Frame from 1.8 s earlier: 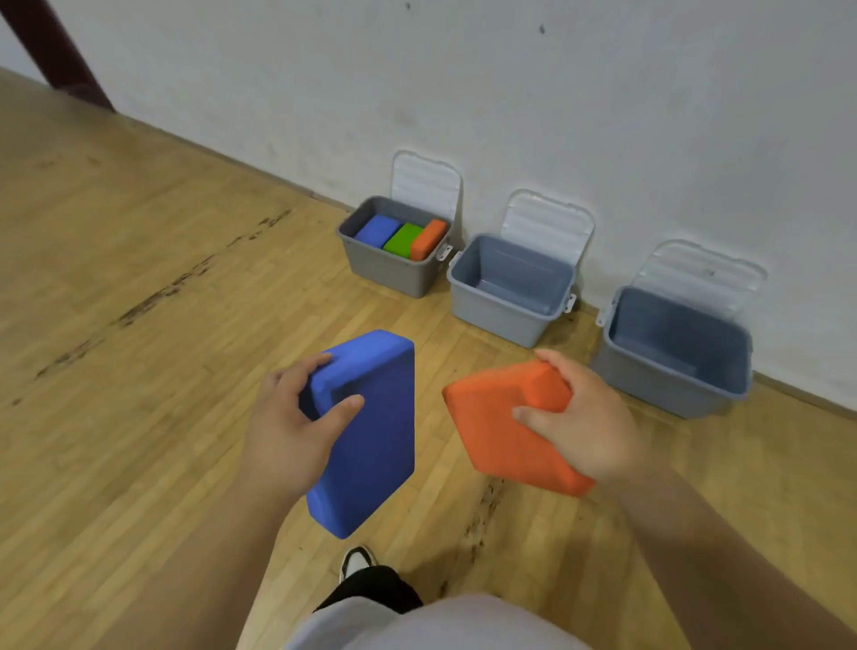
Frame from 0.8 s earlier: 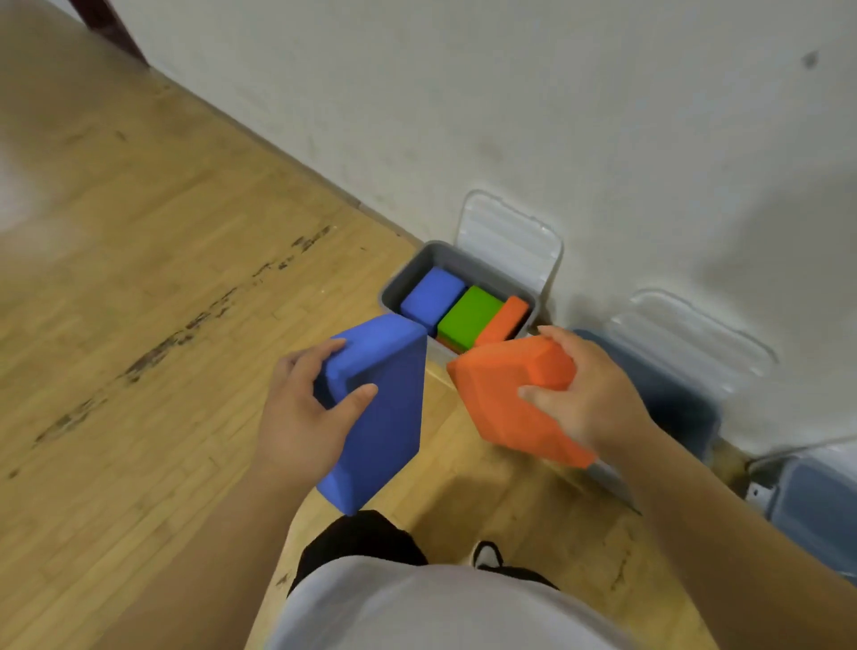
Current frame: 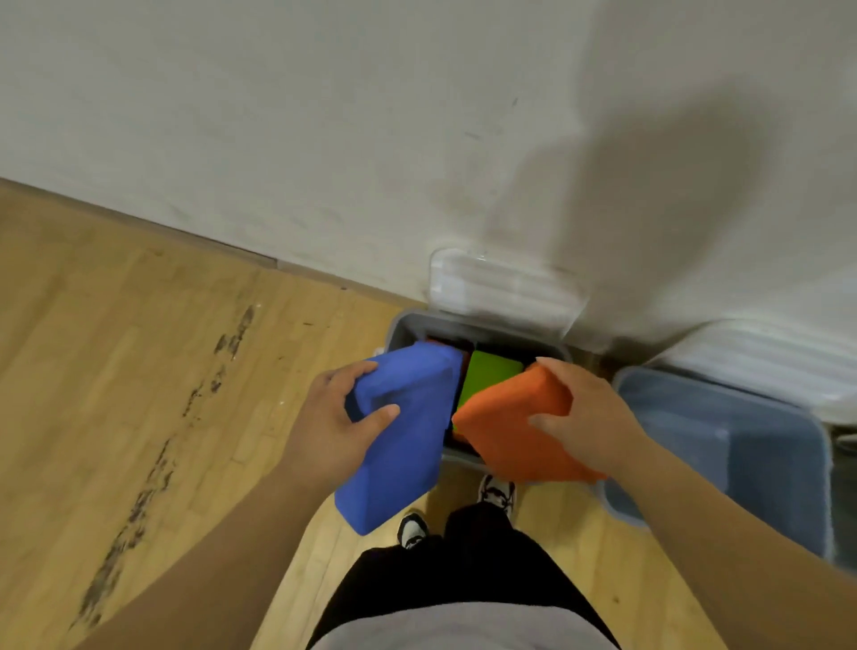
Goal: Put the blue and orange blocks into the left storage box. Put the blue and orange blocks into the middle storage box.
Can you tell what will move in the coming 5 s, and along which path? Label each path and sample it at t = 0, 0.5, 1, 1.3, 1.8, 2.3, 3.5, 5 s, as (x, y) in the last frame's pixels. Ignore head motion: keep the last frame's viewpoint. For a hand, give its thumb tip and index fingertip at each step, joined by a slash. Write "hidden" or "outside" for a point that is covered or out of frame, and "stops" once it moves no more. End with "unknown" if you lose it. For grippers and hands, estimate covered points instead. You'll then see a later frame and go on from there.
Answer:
blue foam block: (399, 432) (413, 386) (420, 373) (426, 366) (423, 370) (423, 370) hidden hidden
orange foam block: (520, 426) (492, 402) (496, 389) (496, 389) (496, 389) (496, 389) hidden hidden
left hand: (391, 407)/(375, 363) (403, 368)/(401, 348) (416, 343)/(415, 327) (418, 362)/(414, 334) (368, 382)/(386, 331) (400, 644)/(450, 551) unknown
right hand: (530, 419)/(537, 358) (488, 370)/(482, 337) (432, 393)/(450, 360) (446, 390)/(463, 365) (439, 443)/(493, 425) outside unknown

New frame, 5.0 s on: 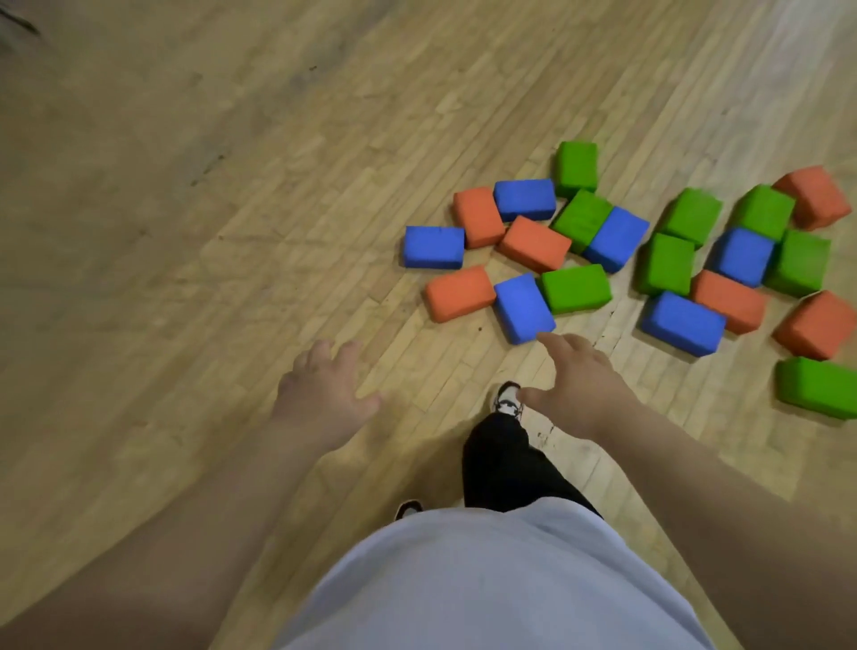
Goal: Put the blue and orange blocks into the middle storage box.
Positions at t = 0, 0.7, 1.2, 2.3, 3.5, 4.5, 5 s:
blue foam block with a crease: (434, 247) (434, 247) (434, 247) (425, 230) (421, 222) outside outside
orange foam block: (478, 216) (478, 216) (478, 216) (477, 212) (325, 282) outside outside
left hand: (384, 391)/(353, 339) (414, 145)/(402, 124) (439, 225)/(441, 203) (415, 230)/(421, 218) (413, 206)/(463, 225) outside outside
right hand: (522, 392)/(544, 334) (494, 156)/(509, 135) (472, 223)/(486, 206) (479, 221)/(496, 214) (328, 294)/(364, 341) outside outside

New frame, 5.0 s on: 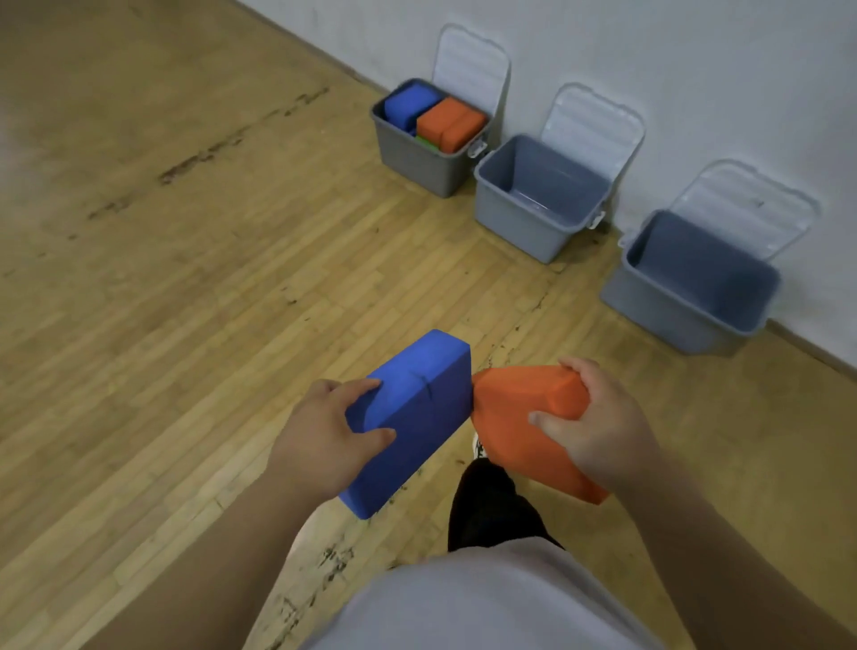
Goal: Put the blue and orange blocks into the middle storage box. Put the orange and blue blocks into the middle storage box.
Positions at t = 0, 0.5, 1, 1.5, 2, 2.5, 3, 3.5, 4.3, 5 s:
blue foam block with a crease: (407, 420) (457, 186) (456, 65) (514, 49) (544, 128) (538, 217) (540, 197) stops
orange foam block: (536, 429) (544, 215) (538, 159) (582, 144) (575, 201) (561, 254) stops
left hand: (390, 425)/(377, 376) (444, 191)/(426, 167) (445, 64)/(440, 46) (503, 53)/(498, 40) (533, 128)/(530, 124) (523, 224)/(524, 212) (518, 203)/(521, 198) (540, 37)/(545, 34) (566, 24)/(556, 14) (489, 139)/(447, 138)
right hand: (533, 410)/(562, 354) (540, 166)/(555, 131) (541, 89)/(569, 73) (593, 76)/(615, 73) (584, 156)/(598, 159) (549, 229)/(569, 229) (549, 209)/(563, 210) (574, 56)/(588, 61) (622, 26)/(633, 26) (514, 106)/(488, 102)

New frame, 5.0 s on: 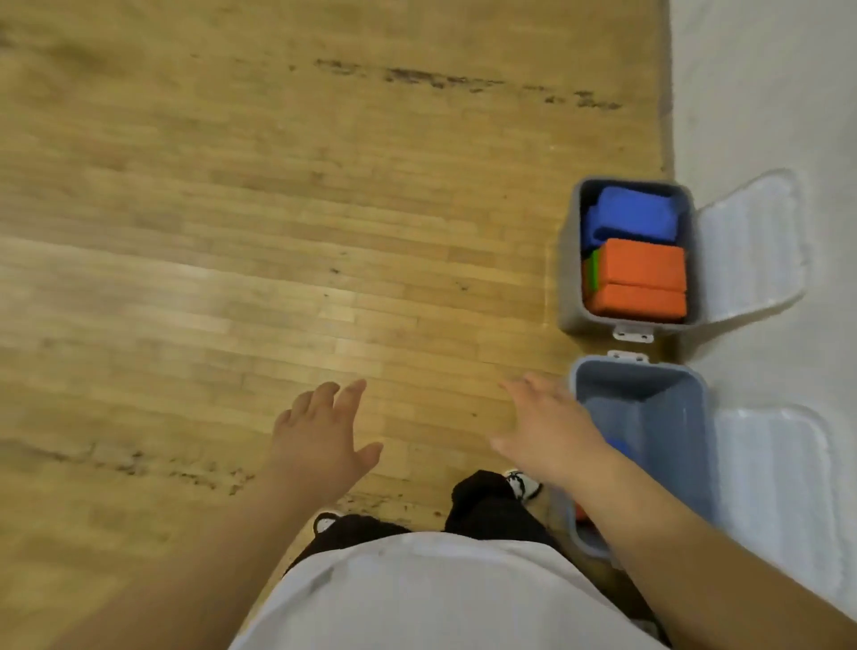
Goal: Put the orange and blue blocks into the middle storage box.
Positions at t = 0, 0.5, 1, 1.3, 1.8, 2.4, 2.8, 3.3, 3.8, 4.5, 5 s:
left hand: (383, 435)/(359, 368) outside outside outside outside outside outside outside outside outside outside
right hand: (485, 435)/(500, 377) (42, 519)/(47, 449) outside outside outside outside outside outside outside outside outside

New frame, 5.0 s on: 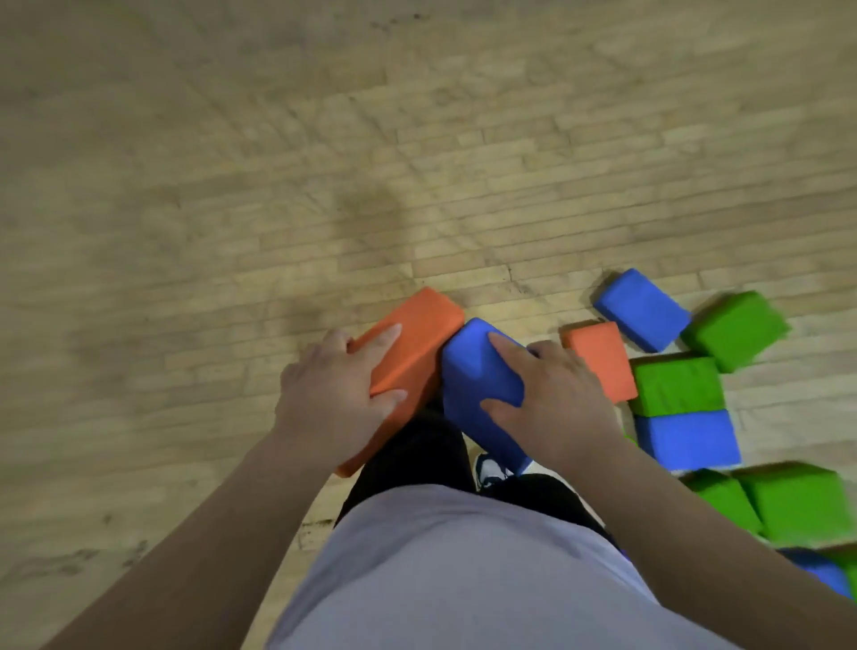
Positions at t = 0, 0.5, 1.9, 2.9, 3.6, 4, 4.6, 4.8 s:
orange foam block: (406, 369) outside outside outside outside outside outside outside
blue foam block: (482, 389) (330, 609) outside outside outside outside outside outside
left hand: (406, 384)/(389, 314) outside outside outside outside outside outside outside
right hand: (488, 400)/(498, 334) outside/(229, 607) outside outside outside outside outside outside

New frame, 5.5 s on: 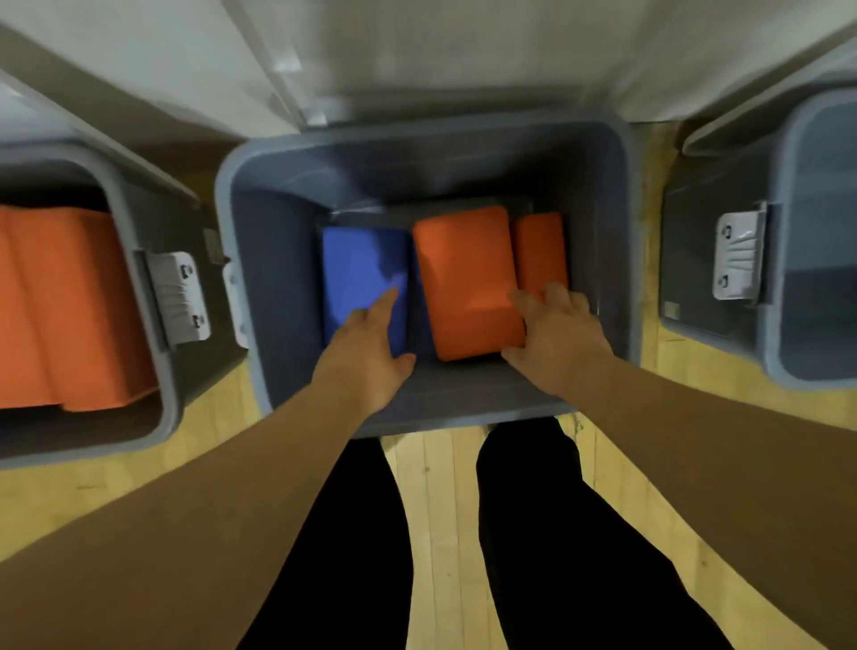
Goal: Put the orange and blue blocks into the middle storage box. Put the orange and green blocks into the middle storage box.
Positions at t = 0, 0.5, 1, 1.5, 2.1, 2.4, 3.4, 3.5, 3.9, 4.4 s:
left hand: (412, 356)/(388, 284) outside unknown
right hand: (504, 351)/(515, 288) outside unknown

